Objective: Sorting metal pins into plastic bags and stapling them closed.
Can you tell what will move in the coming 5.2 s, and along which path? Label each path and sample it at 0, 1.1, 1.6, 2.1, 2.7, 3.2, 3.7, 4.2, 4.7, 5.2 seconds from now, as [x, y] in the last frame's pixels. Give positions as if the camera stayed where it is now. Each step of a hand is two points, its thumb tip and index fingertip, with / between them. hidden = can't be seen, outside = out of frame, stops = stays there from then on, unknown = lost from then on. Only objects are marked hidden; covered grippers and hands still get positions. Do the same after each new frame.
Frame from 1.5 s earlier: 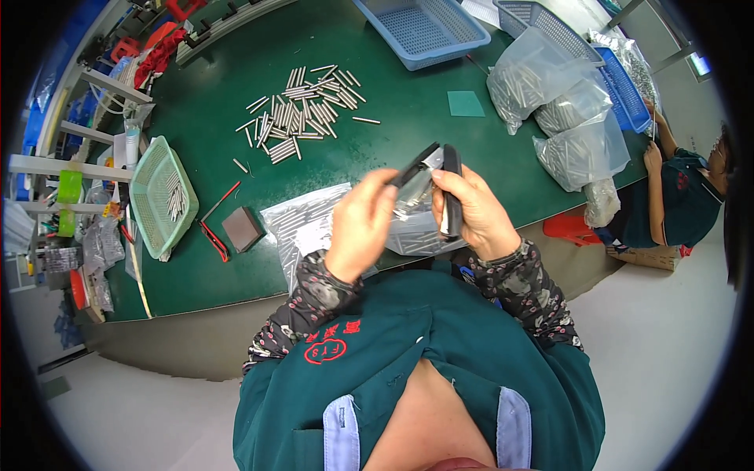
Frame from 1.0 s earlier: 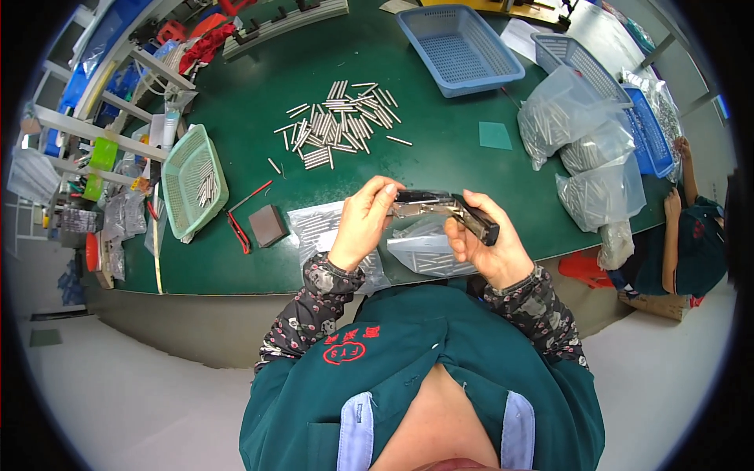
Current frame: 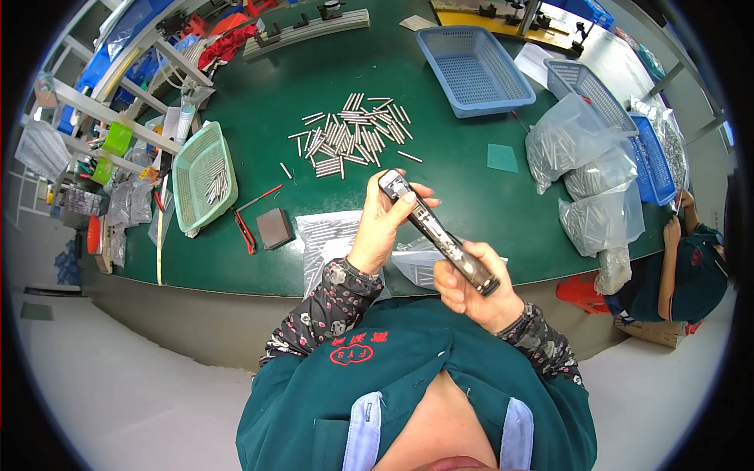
black stapler: [439, 233] [423, 238] [416, 228] [425, 236] [419, 238] [421, 239] [402, 220] [411, 220] [420, 218] [450, 233]
left hand: [410, 194]/[404, 170] [412, 186]/[407, 151] [405, 207]/[416, 180] [398, 167]/[432, 180] [392, 167]/[424, 180] [394, 165]/[426, 178] [353, 147]/[389, 157] [378, 157]/[412, 171] [396, 174]/[432, 190] [377, 170]/[434, 198]
right hand: [468, 241]/[433, 247] [435, 278]/[412, 253] [443, 248]/[448, 210] [426, 212]/[442, 184] [430, 217]/[420, 191] [435, 209]/[433, 193] [434, 278]/[433, 237] [432, 264]/[432, 221] [443, 216]/[456, 181] [438, 215]/[437, 194]

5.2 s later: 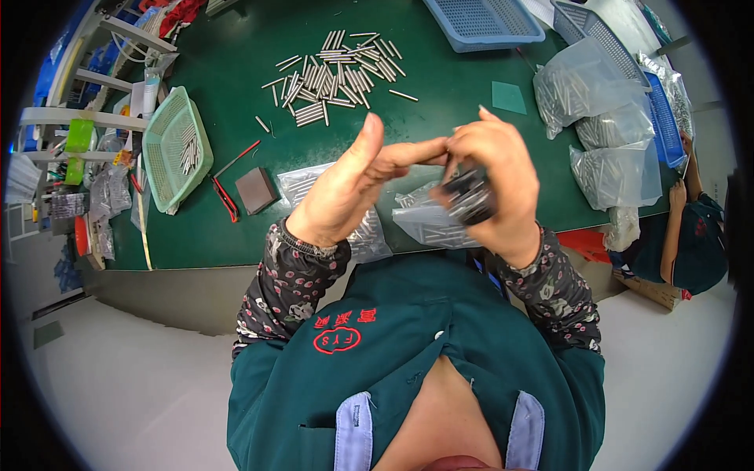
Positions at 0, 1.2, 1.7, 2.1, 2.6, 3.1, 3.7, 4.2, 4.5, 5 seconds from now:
black stapler: [468, 194] [425, 185] [425, 176] [492, 162] [477, 174] [422, 183] [406, 196] [393, 188] [395, 192] [415, 194]
folded plastic bag of metal pins: [431, 219] [449, 227] stops
left hand: [371, 116]/[442, 146] [403, 229]/[397, 210] [417, 231]/[402, 210] [403, 230]/[398, 196] [453, 240]/[447, 163] [446, 209]/[427, 180] [329, 131]/[369, 124] [314, 101]/[353, 99] [332, 90]/[379, 96] [362, 85]/[410, 95]
right hand: [451, 171]/[451, 144] [408, 163]/[422, 173] [412, 154]/[422, 167] [516, 131]/[488, 135] [500, 138]/[471, 145] [444, 213]/[447, 185] [445, 232]/[475, 203] [434, 262]/[452, 252] [453, 247]/[431, 203] [433, 156]/[414, 109]

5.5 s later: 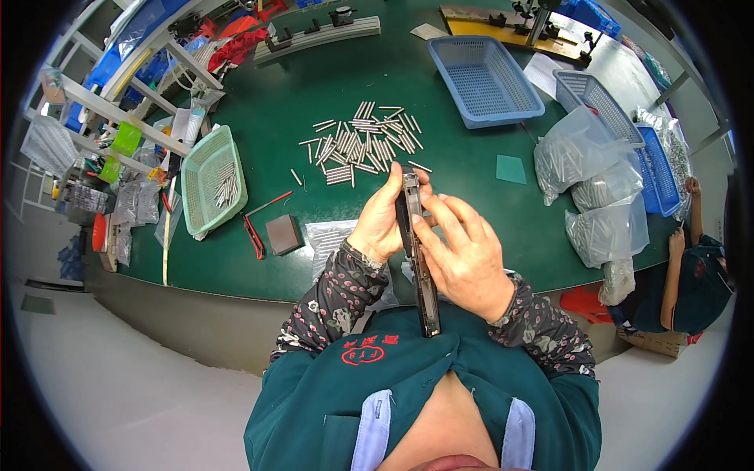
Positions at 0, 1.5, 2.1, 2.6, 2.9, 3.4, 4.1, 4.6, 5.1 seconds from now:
black stapler: [419, 251] [427, 255] [426, 256] [421, 247] [423, 252] [418, 243] [424, 253] [434, 245] [436, 246]
left hand: [391, 164]/[425, 179] [401, 168]/[436, 183] [398, 171]/[430, 188] [388, 167]/[419, 181] [394, 174]/[424, 188] [385, 180]/[421, 191] [406, 212]/[431, 207] [386, 185]/[413, 196] [368, 185]/[401, 198]
right hand: [434, 246]/[423, 217] [448, 200]/[449, 192] [454, 206]/[453, 195] [435, 296]/[430, 305] [449, 267]/[433, 295] [455, 246]/[436, 291] [450, 256]/[436, 293] [449, 256]/[469, 228] [451, 264]/[472, 241]

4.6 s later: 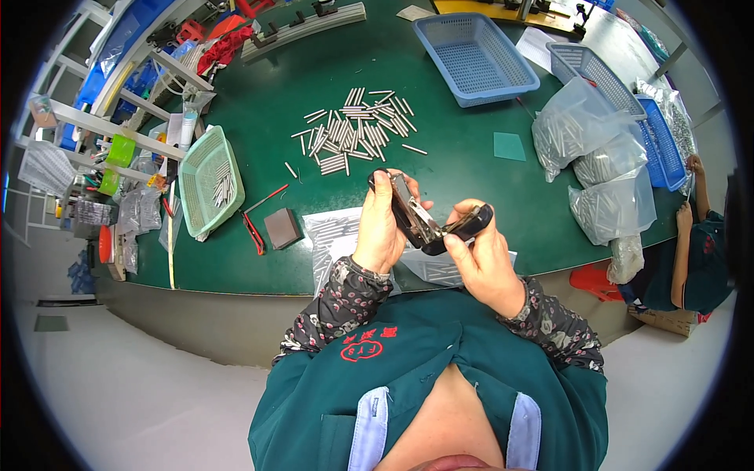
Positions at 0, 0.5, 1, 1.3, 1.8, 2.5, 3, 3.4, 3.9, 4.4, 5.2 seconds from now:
black stapler: [428, 230] [430, 231] [427, 230] [427, 226] [433, 223] [419, 235] [420, 239] [417, 238] [424, 227] [429, 223] [470, 213]
left hand: [375, 172]/[404, 181] [356, 173]/[392, 184] [380, 179]/[415, 189] [389, 184]/[421, 194] [399, 186]/[441, 191] [356, 176]/[393, 178] [365, 175]/[406, 181] [360, 171]/[402, 178] [371, 175]/[418, 182] [411, 207]/[434, 186] [434, 251]/[428, 212]
right hand: [444, 241]/[463, 210] [446, 249]/[467, 224] [430, 249]/[450, 220] [427, 245]/[450, 208] [432, 235]/[451, 193] [429, 265]/[455, 236] [426, 279]/[444, 255] [424, 282]/[441, 254] [420, 257]/[444, 216] [424, 244]/[442, 206] [465, 204]/[460, 193]

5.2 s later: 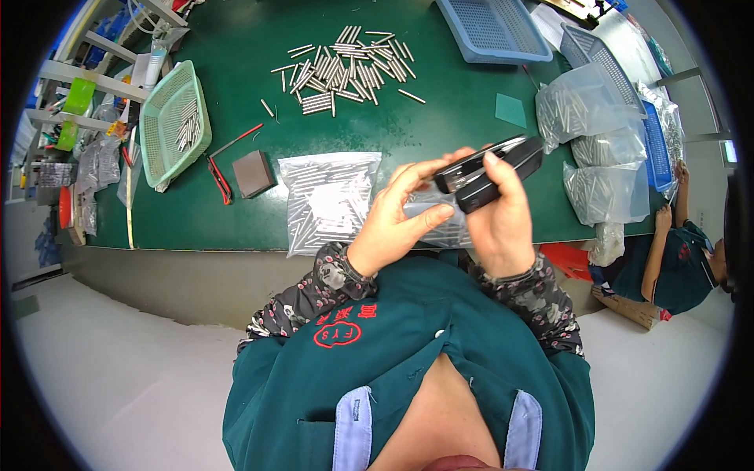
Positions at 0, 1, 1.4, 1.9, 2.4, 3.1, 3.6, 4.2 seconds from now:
black stapler: [489, 172] [441, 185] [439, 183] [493, 175] [460, 206] [459, 181] [471, 182] [461, 188]
folded plastic bag of metal pins: [445, 223] [469, 226] [466, 226] [460, 220] stops
left hand: [443, 209]/[439, 165] [407, 211]/[395, 211] [420, 230]/[409, 208] [408, 225]/[406, 183] [437, 237]/[451, 230] [409, 87]/[445, 99] [446, 93]/[479, 108] [441, 100]/[474, 116]
right hand: [487, 161]/[478, 148] [423, 170]/[442, 170] [427, 163]/[440, 170] [510, 152]/[495, 142] [461, 171]/[443, 168] [483, 217]/[441, 202] [490, 146]/[498, 123] [487, 140]/[492, 131]

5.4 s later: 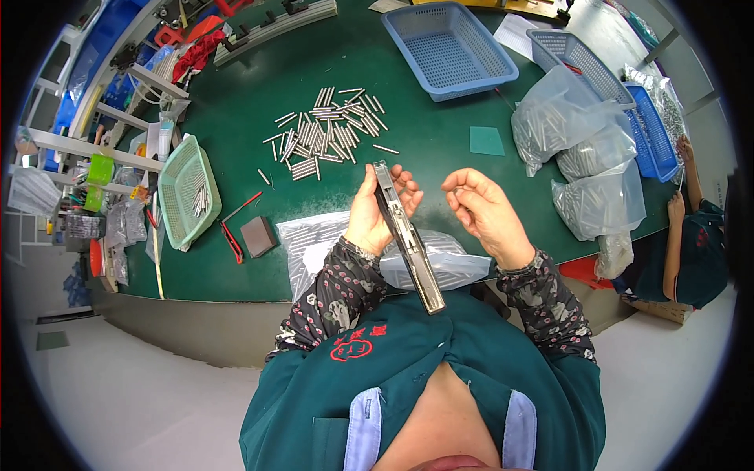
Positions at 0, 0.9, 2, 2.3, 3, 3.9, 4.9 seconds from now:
small strip of staples: [445, 188] [471, 210] stops
left hand: [365, 167]/[395, 171] [364, 169]/[399, 176] [350, 170]/[391, 172] [359, 171]/[401, 176] [364, 171]/[403, 180] [359, 175]/[404, 186] [392, 209]/[423, 198]
right hand: [457, 193]/[446, 192] [432, 276]/[443, 237] [425, 285]/[440, 251] [419, 286]/[428, 254] [415, 286]/[416, 240] [417, 279]/[409, 235] [401, 251]/[423, 207]

